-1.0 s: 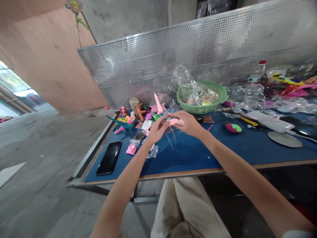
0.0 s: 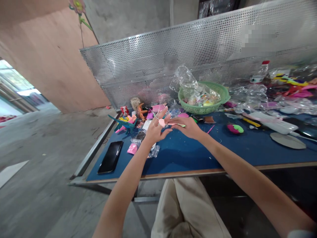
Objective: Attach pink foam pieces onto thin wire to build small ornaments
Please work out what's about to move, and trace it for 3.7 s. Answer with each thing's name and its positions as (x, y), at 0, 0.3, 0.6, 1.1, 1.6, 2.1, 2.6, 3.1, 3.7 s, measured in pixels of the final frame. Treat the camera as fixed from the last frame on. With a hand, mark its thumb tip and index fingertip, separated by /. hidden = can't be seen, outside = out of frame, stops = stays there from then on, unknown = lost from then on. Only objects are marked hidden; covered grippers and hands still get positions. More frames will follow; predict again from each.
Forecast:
left hand: (171, 131)/(171, 116) (173, 134)/(169, 110) (165, 124)/(162, 105) (162, 121)/(166, 108) (162, 122)/(169, 109) (161, 122)/(169, 110) (161, 125)/(165, 107) stops
right hand: (172, 126)/(165, 123) (171, 125)/(165, 124) (172, 124)/(171, 110) (172, 125)/(167, 119) stops

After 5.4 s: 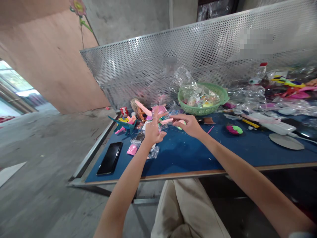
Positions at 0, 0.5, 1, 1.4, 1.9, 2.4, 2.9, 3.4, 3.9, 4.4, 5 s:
thin wire ornament with pink foam pieces: (158, 120) (159, 125) (160, 126) (161, 126) (163, 126) (160, 124) (162, 127) (162, 130) (162, 129) (160, 125) (160, 123)
left hand: (166, 135)/(158, 106) (172, 142)/(170, 114) (173, 144)/(169, 115) (174, 145)/(170, 115) (175, 145)/(172, 115) (173, 145)/(168, 113) (172, 147)/(172, 118) (172, 148)/(171, 120) (173, 148)/(171, 120) (171, 145)/(167, 114) (170, 143)/(165, 111)
right hand: (172, 123)/(168, 116) (172, 125)/(168, 123) (171, 125)/(169, 123) (170, 126)/(168, 124) (169, 127)/(169, 125) (170, 127)/(169, 120) (169, 129)/(169, 124) (169, 127)/(167, 125) (167, 128)/(167, 127) (169, 128)/(168, 125) (167, 129)/(166, 124)

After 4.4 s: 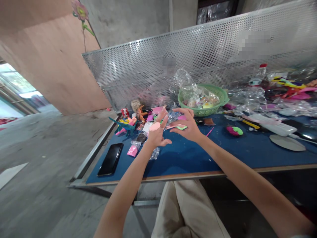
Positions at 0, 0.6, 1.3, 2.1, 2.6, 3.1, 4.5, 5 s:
thin wire ornament with pink foam pieces: (160, 126) (160, 124) (162, 120) (166, 125) (167, 127) (163, 118) (166, 124) (166, 124)
right hand: (169, 129)/(169, 126) (167, 131)/(167, 125) (173, 127)/(172, 113) (171, 131)/(166, 124) (172, 126)/(168, 119) (172, 121)/(173, 122) (180, 124)/(176, 123) (179, 124)/(176, 124)

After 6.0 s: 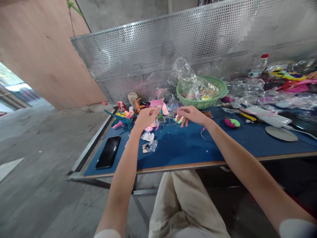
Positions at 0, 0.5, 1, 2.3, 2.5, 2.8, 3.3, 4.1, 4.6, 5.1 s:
small pink foam lump: hidden hidden hidden hidden (191, 100) (181, 100) (176, 112) (175, 112) (181, 117) (181, 114)
left hand: (161, 107)/(161, 113) (164, 120)/(165, 109) (156, 119)/(163, 109) (175, 117)/(174, 119) (171, 112)/(172, 114) (166, 109)/(172, 106) (172, 114)/(173, 119) (175, 117)/(171, 107) (166, 113)/(166, 109) (166, 113)/(166, 109)
right hand: (176, 113)/(174, 115) (173, 112)/(171, 117) (179, 119)/(177, 112) (174, 118)/(169, 117) (198, 97)/(190, 97) (189, 101)/(182, 101) (177, 112)/(176, 113) (171, 115)/(171, 115) (180, 119)/(178, 113) (181, 113)/(182, 113)

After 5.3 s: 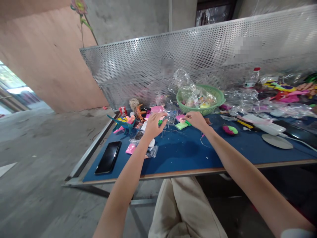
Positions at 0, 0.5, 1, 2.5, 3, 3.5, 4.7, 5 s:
small pink foam lump: (182, 120) (180, 122) (182, 123) (184, 122) (194, 136) (194, 136) (184, 111) (190, 118)
left hand: (166, 120)/(167, 116) (167, 120)/(168, 117) (169, 122)/(170, 119) (169, 122)/(170, 119) (169, 121)/(170, 119) (168, 121)/(169, 119) (163, 113)/(168, 116) (172, 119)/(174, 124)
right hand: (182, 117)/(184, 121) (182, 119)/(181, 120) (182, 118)/(183, 119) (186, 113)/(185, 118) (189, 106)/(189, 116) (187, 124)/(186, 124) (180, 114)/(177, 102) (167, 127)/(164, 111)

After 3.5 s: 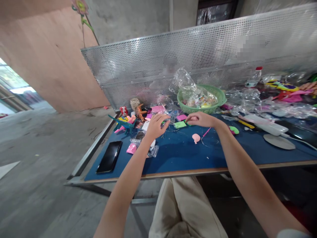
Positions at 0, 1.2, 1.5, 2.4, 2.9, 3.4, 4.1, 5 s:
thin wire ornament with pink foam pieces: (166, 123) (164, 122) (165, 122) (166, 123) (161, 122) (163, 123) (169, 116) (170, 114)
small pink foam lump: (196, 138) (185, 111) (191, 118) (193, 117) (184, 111) (180, 114) stops
left hand: (169, 121)/(170, 119) (163, 113)/(169, 116) (173, 119)/(175, 124) (176, 124)/(173, 124) (159, 119)/(153, 126) (159, 118)/(161, 119) (167, 118)/(168, 115) (172, 124)/(169, 115)
right hand: (188, 124)/(186, 124) (181, 114)/(177, 102) (168, 127)/(165, 111) (169, 127)/(164, 117) (181, 111)/(178, 109) (176, 113)/(175, 118) (176, 114)/(176, 115) (178, 113)/(179, 111)

